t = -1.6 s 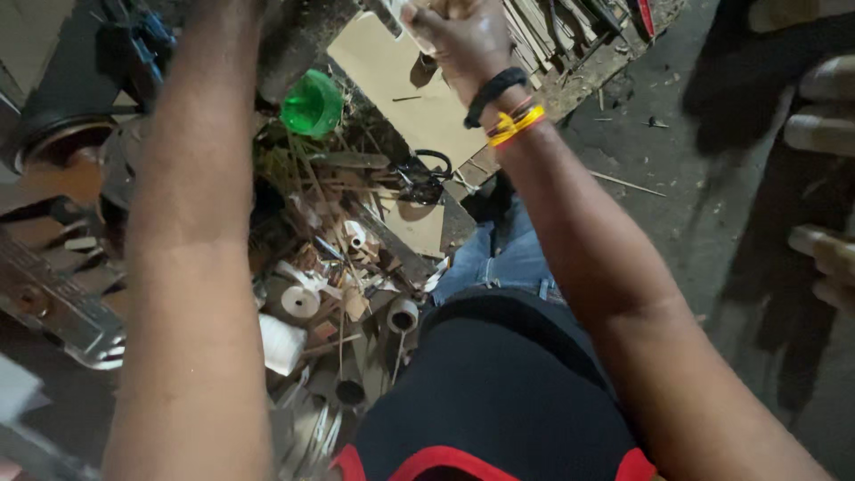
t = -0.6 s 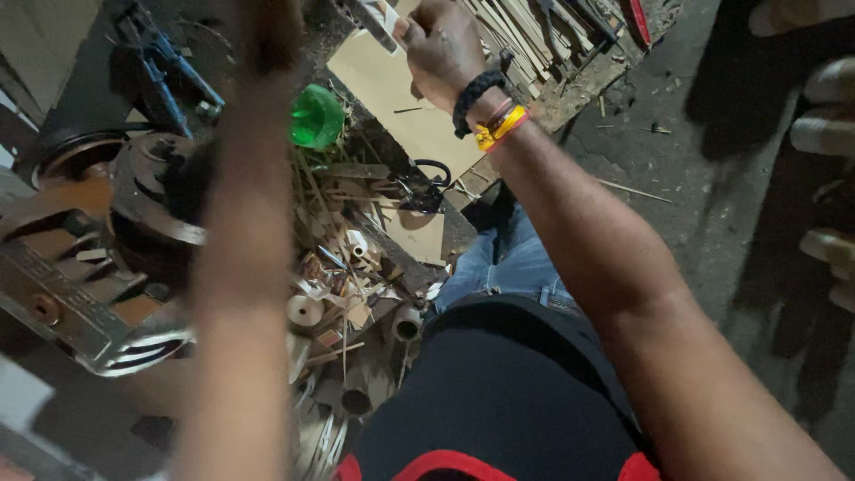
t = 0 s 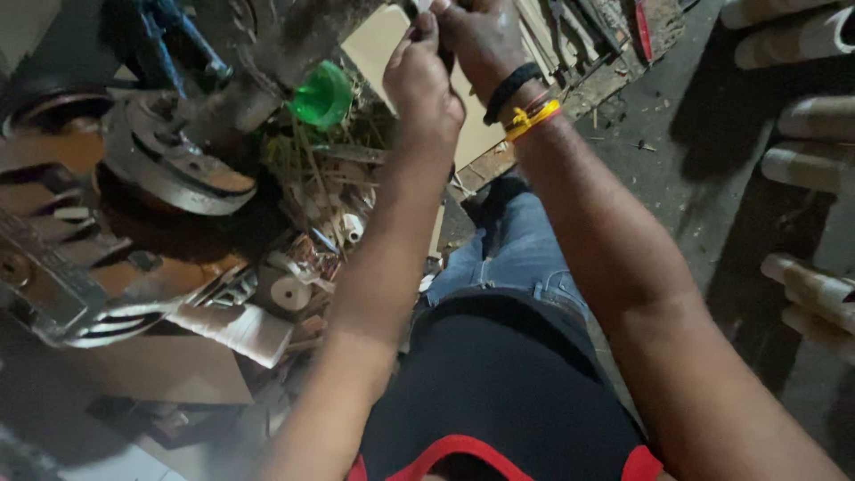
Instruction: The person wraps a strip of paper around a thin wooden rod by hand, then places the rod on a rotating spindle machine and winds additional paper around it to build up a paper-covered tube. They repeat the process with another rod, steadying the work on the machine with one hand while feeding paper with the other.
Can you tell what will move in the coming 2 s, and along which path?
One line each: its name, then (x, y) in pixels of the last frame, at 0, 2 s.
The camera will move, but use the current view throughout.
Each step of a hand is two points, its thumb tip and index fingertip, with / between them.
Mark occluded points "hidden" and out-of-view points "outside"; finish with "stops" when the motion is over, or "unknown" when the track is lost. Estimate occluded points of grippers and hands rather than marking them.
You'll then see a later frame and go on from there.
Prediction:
left hand: (424, 11)/(430, 2) (429, 33)/(430, 9)

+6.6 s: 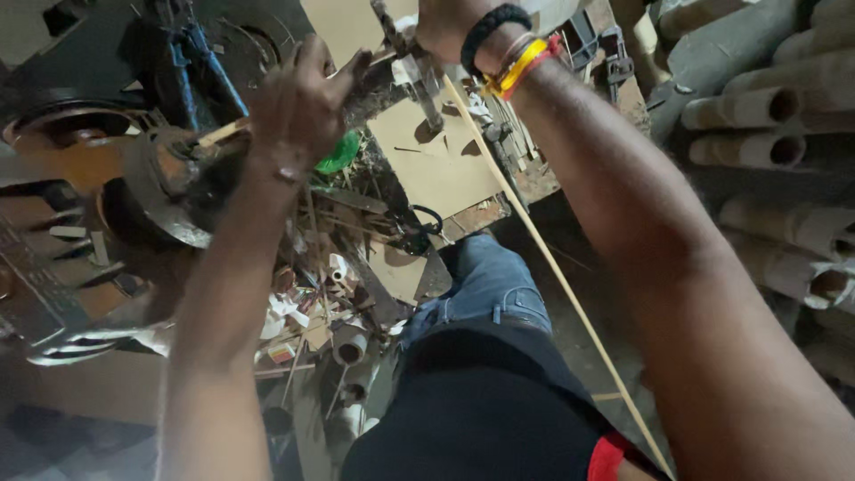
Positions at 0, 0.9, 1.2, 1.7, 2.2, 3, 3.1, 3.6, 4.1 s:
long thin tan strip: hidden (537, 244) (534, 233) (528, 245) (496, 161) (473, 150) (466, 134) (468, 122) (476, 156)
left hand: (358, 76)/(351, 68) (356, 87)/(359, 60) (344, 76)/(359, 47) (333, 86)/(351, 46) (344, 73)/(352, 35) (329, 52)/(322, 40) (338, 37)/(321, 37) (319, 50)/(292, 32) (328, 67)/(283, 37)

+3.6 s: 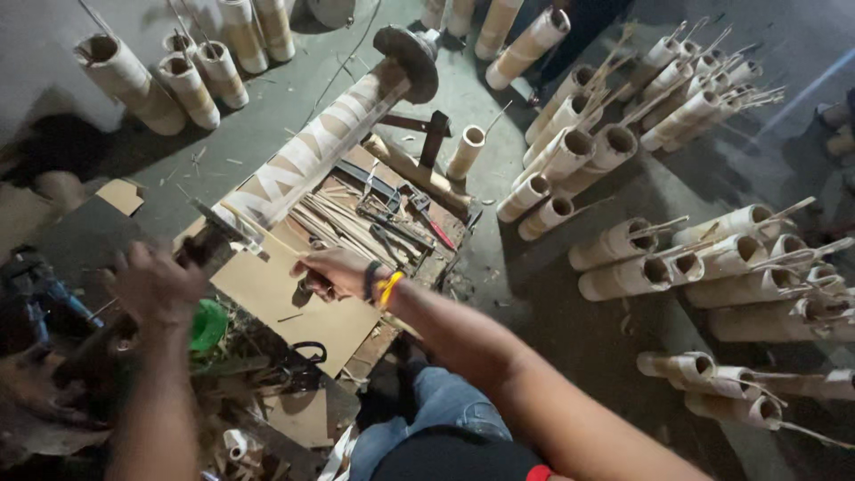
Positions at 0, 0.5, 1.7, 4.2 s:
long thin tan strip: (281, 244) (299, 263) (302, 269) hidden
left hand: (185, 249)/(165, 247) (193, 257)/(160, 252) (195, 273)/(155, 261) (170, 283)/(158, 271)
right hand: (294, 256)/(288, 279) (323, 280)/(338, 304) (333, 289)/(346, 310) (326, 300)/(333, 315)

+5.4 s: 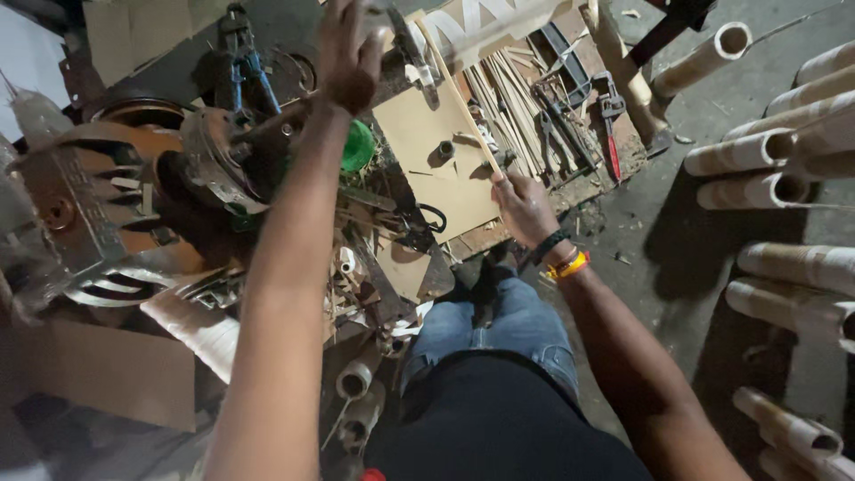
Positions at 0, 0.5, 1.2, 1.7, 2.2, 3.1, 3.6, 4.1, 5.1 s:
long thin tan strip: (470, 120) (461, 98) (463, 106) (468, 110) (463, 105) (473, 127) (467, 113) (486, 148) (487, 138)
left hand: (381, 22)/(381, 5) (422, 12)/(421, 14) (423, 14)/(428, 18) (417, 33)/(422, 21) (425, 45)/(426, 32) (418, 44)/(425, 27) (420, 45)/(427, 22) unknown
right hand: (497, 175)/(500, 200) (488, 144)/(483, 168) (498, 160)/(491, 181) (500, 165)/(497, 191) (479, 140)/(472, 151) (511, 196)/(499, 218) (491, 176)/(483, 192) (530, 229)/(514, 250) (530, 224)/(517, 246)

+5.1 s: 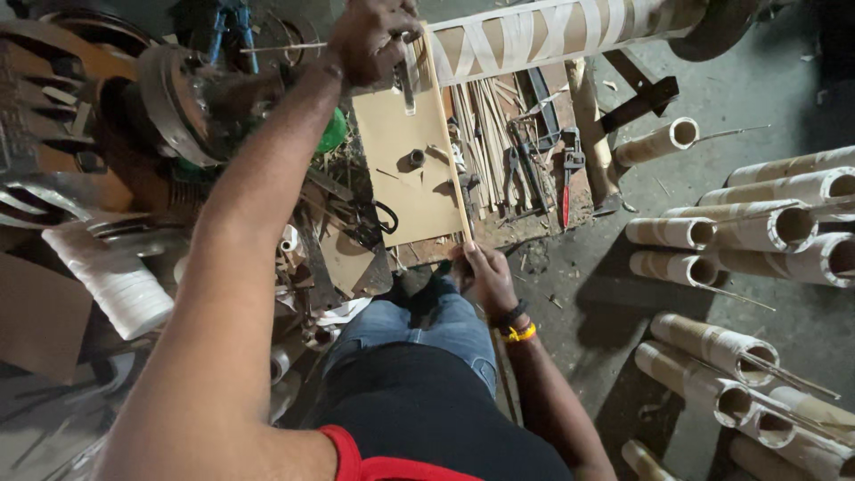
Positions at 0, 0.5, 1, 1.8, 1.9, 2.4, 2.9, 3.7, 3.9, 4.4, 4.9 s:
long thin tan strip: (450, 154) (449, 144) (451, 144) (455, 150) (457, 150) (454, 145) (459, 150) (465, 142) (465, 150) (465, 144) (468, 142)
left hand: (403, 49)/(421, 29) (409, 50)/(424, 29) (407, 49)/(426, 27) (401, 39)/(429, 18) (407, 42)/(429, 17) (410, 47)/(431, 26) (411, 52)/(429, 30) (413, 49)/(429, 30) (418, 45)/(433, 31) (422, 50)/(439, 33) (422, 41)/(441, 27)
right hand: (470, 242)/(454, 261) (474, 226)/(452, 241) (471, 241)/(456, 258) (481, 252)/(466, 274) (478, 245)/(465, 267) (472, 217)/(457, 233) (483, 243)/(466, 261) (487, 225)/(469, 237) (488, 248)/(474, 268) (479, 218)/(465, 234) (482, 217)/(469, 233)

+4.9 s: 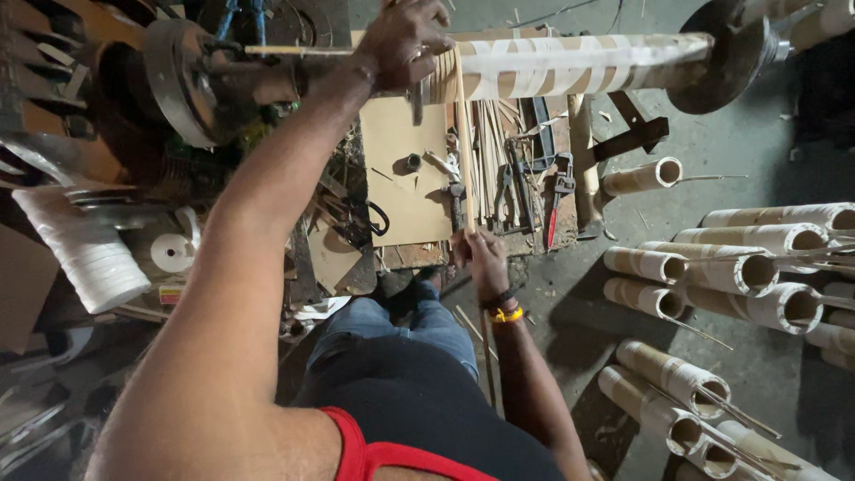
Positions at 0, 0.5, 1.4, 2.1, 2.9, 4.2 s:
left hand: (435, 56)/(454, 46) (438, 61)/(453, 49) (444, 66)/(456, 55) (447, 63)/(460, 52) (448, 73)/(462, 54) (449, 82)/(467, 55)
right hand: (471, 231)/(456, 245) (469, 229)/(457, 246) (483, 262)/(466, 277) (480, 245)/(467, 263) (478, 226)/(462, 240) (489, 237)/(470, 248)

